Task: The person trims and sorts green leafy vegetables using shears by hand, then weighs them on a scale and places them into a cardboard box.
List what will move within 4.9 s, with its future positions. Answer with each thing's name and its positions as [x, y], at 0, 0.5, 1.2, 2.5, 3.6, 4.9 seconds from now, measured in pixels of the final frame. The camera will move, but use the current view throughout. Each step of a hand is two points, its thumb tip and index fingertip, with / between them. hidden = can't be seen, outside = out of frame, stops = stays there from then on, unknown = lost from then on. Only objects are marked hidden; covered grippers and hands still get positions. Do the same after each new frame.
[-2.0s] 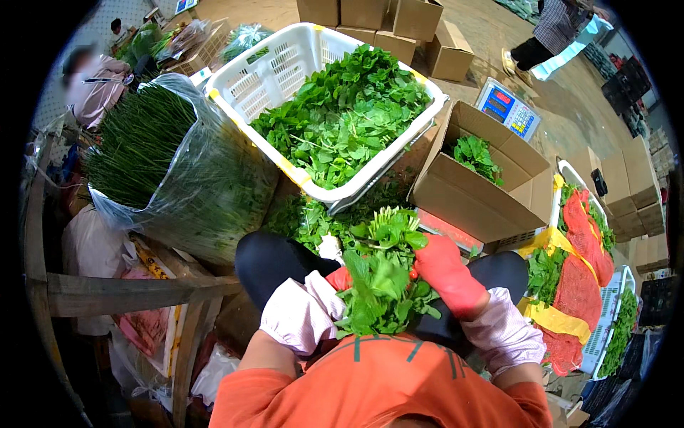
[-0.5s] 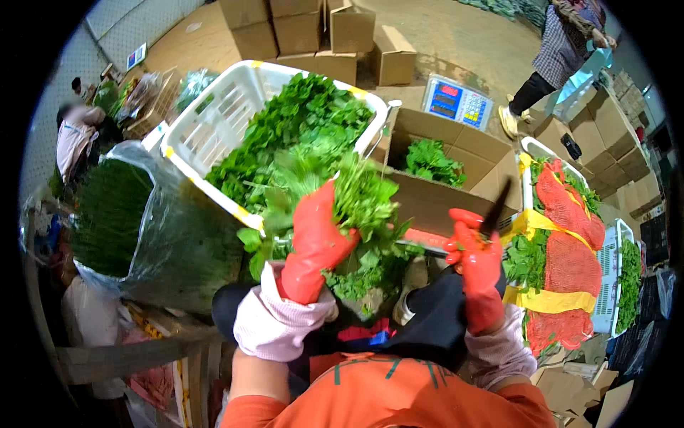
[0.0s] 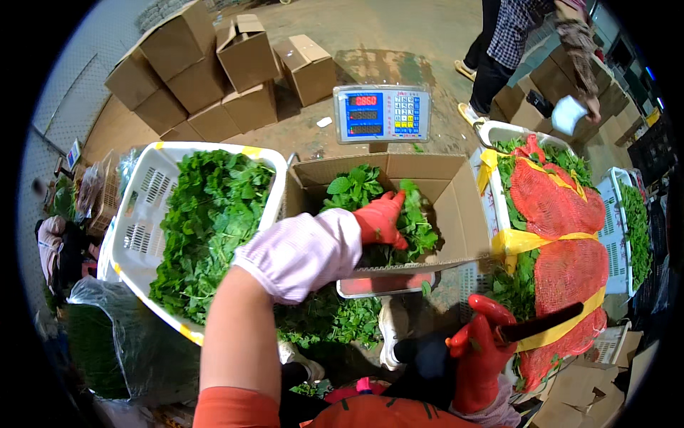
orange-handled knife: [513, 333] [506, 322] [489, 298] [393, 307] [364, 336] [281, 337]
bunch of leafy greens: [401, 225] [390, 241] [368, 230] stops
bunch of leafy greens: hidden hidden hidden [231, 174] [188, 176] [279, 353]
left hand: [401, 242]/[404, 192] [355, 243]/[349, 215] [204, 218]/[204, 189] [240, 187]/[242, 186] [187, 183]/[184, 170] [298, 359]/[290, 330]
right hand: [476, 319]/[477, 302] [472, 316]/[460, 300] [451, 308]/[443, 290] [367, 321]/[363, 303] [341, 341]/[339, 320] [293, 378]/[286, 332]

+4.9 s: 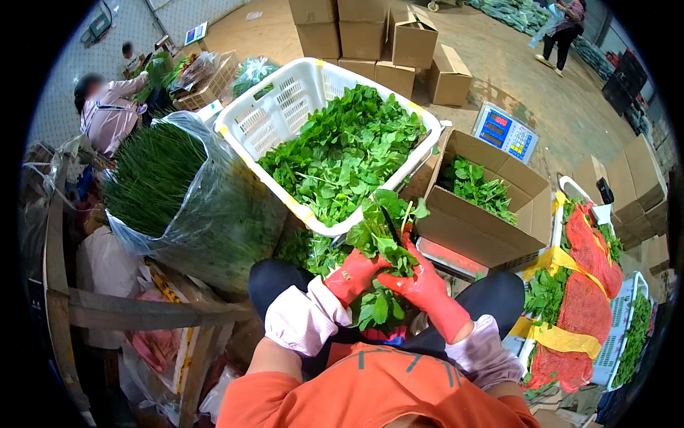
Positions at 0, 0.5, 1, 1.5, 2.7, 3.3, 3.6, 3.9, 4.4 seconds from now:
orange-handled knife: [394, 235] [437, 240] [406, 258] [447, 257] hidden hidden hidden hidden hidden
bunch of leafy greens: [379, 251] [387, 257] [386, 275] [387, 282] [378, 294] [369, 286] [367, 279] [366, 268] [484, 163]
left hand: [394, 263]/[397, 238] [401, 263]/[406, 243] [402, 278]/[410, 260] [397, 284]/[409, 256] [389, 292]/[392, 284] [394, 285]/[384, 278] [400, 292]/[391, 284] [406, 272]/[401, 256] [503, 198]/[518, 170]
right hand: [384, 277]/[397, 236] [413, 253]/[416, 249] [403, 274]/[404, 255] [429, 271]/[431, 267] [426, 301]/[430, 296] [416, 297]/[421, 295] [410, 295]/[414, 293] [425, 309]/[426, 308] [423, 303]/[425, 304]

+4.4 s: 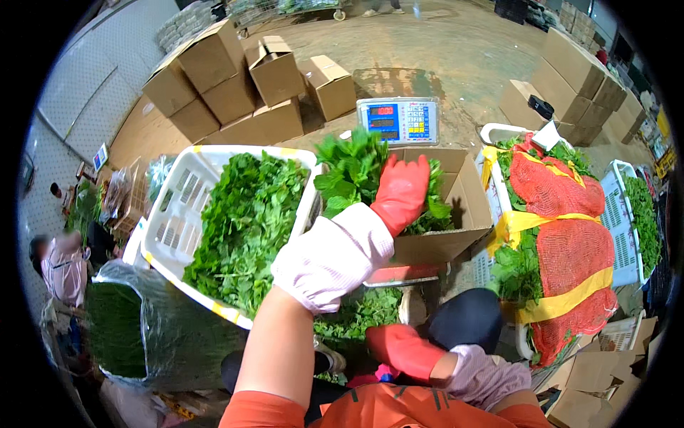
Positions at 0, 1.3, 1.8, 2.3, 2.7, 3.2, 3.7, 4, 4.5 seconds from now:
bunch of leafy greens: [374, 177] [382, 203] stops
left hand: [415, 201]/[417, 162] [234, 225]/[243, 210] [245, 239]/[246, 235] [231, 242]/[237, 204] [238, 233]/[240, 226] [189, 236]/[191, 235] [248, 291]/[256, 285] [226, 255]/[229, 245] [236, 263]/[235, 260]
right hand: [378, 349]/[382, 347] [378, 350]/[379, 347] [369, 351]/[367, 338] [369, 353]/[366, 338] [365, 354]/[365, 340] stops

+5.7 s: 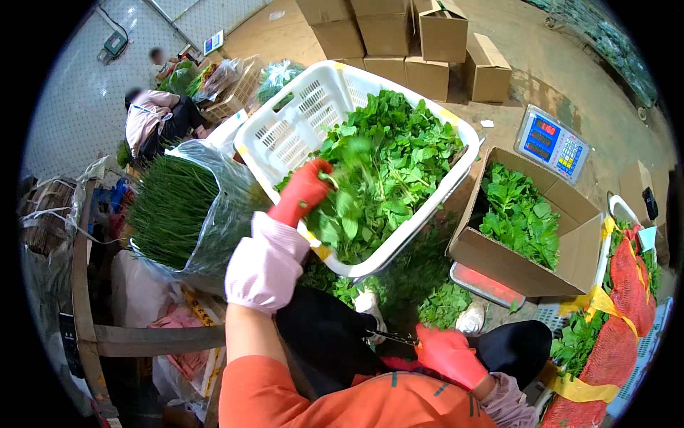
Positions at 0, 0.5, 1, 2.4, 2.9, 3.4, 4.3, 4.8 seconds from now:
orange-handled knife: [408, 340] [411, 343] [408, 342] [536, 304] [426, 318] [450, 334] [469, 316] [476, 308]
bunch of leafy greens: [353, 193] [379, 195] [376, 192] [416, 293] [412, 297] [412, 291] [422, 324] [430, 326]
left hand: [330, 187]/[330, 173] [378, 182]/[398, 175] [375, 181]/[385, 172] [422, 280]/[433, 269] [418, 276]/[418, 270] [418, 280]/[412, 272] [439, 319]/[445, 312] [443, 326]/[440, 286]
right hand: [421, 347]/[424, 335] [426, 347]/[430, 329] [424, 347]/[430, 338] [497, 308]/[501, 296] [422, 322]/[442, 300] [450, 358]/[454, 342] [440, 324]/[443, 309] [442, 307]/[447, 289]

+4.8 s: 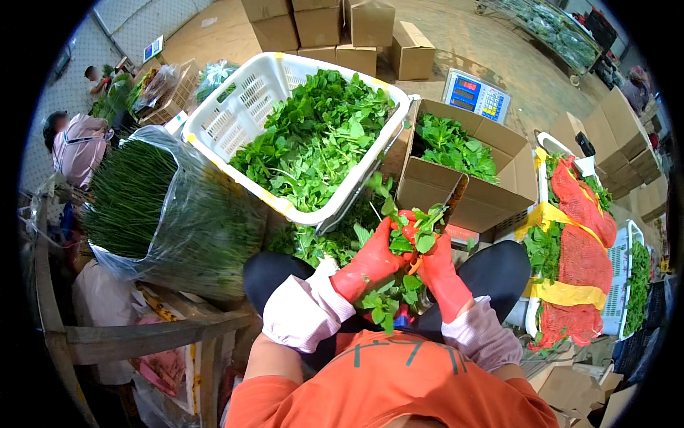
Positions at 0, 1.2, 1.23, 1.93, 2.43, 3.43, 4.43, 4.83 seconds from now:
orange-handled knife: [438, 225] [439, 224] [435, 226] [435, 221] [435, 216] hidden [380, 202] [399, 156]
bunch of leafy greens: [401, 257] [387, 259] [387, 259] [382, 263] [388, 265] [473, 152] [466, 140] [446, 151]
left hand: [412, 256]/[399, 222] [392, 240]/[400, 225] [390, 239]/[398, 226] [391, 253]/[395, 244] [400, 248]/[402, 241] [481, 166]/[494, 146] [381, 179]/[396, 190] [417, 155]/[402, 159]
right hand: [407, 230]/[407, 215] [420, 235]/[424, 222] [420, 242]/[422, 229] [412, 257]/[415, 251] [418, 226]/[419, 223] [410, 289]/[408, 283] [440, 190]/[438, 168] [452, 178]/[450, 154]

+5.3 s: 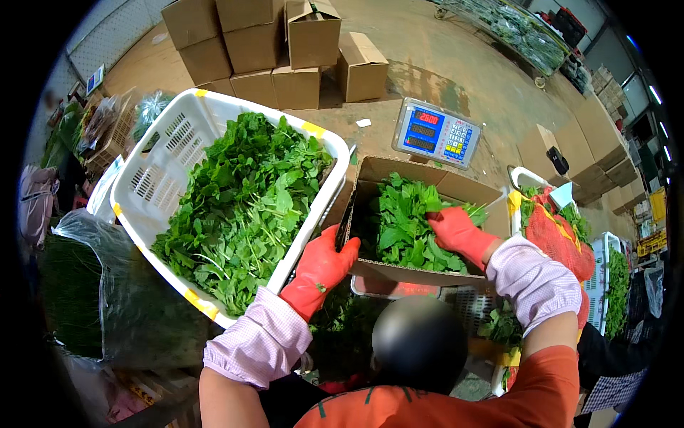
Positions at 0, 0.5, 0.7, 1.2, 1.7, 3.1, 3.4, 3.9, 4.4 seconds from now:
orange-handled knife: [345, 230] [254, 197] [217, 259] [215, 240] [223, 240] stops
open cardboard box: [422, 223] [422, 223] [422, 223] [422, 223] [422, 223] [434, 242] [433, 235] [424, 245] [417, 242]
bunch of leafy greens: [417, 219] [414, 221] [412, 222] [417, 218] [438, 231] [438, 231] [438, 231] [438, 231] [430, 240]
left hand: [359, 241]/[341, 229] [278, 190]/[270, 187] [218, 212]/[207, 205] [213, 213]/[197, 205] [428, 270]/[444, 239] [412, 270]/[391, 241] [86, 197]/[49, 222] [423, 260]/[410, 257] [422, 257]/[416, 254]
right hand: [433, 232]/[431, 222] [430, 250]/[436, 233] [408, 260]/[406, 243] [430, 249]/[432, 246] [511, 222]/[514, 208] [486, 224]/[487, 214] [494, 226]/[497, 214] [484, 232]/[487, 221] [434, 264]/[426, 239]

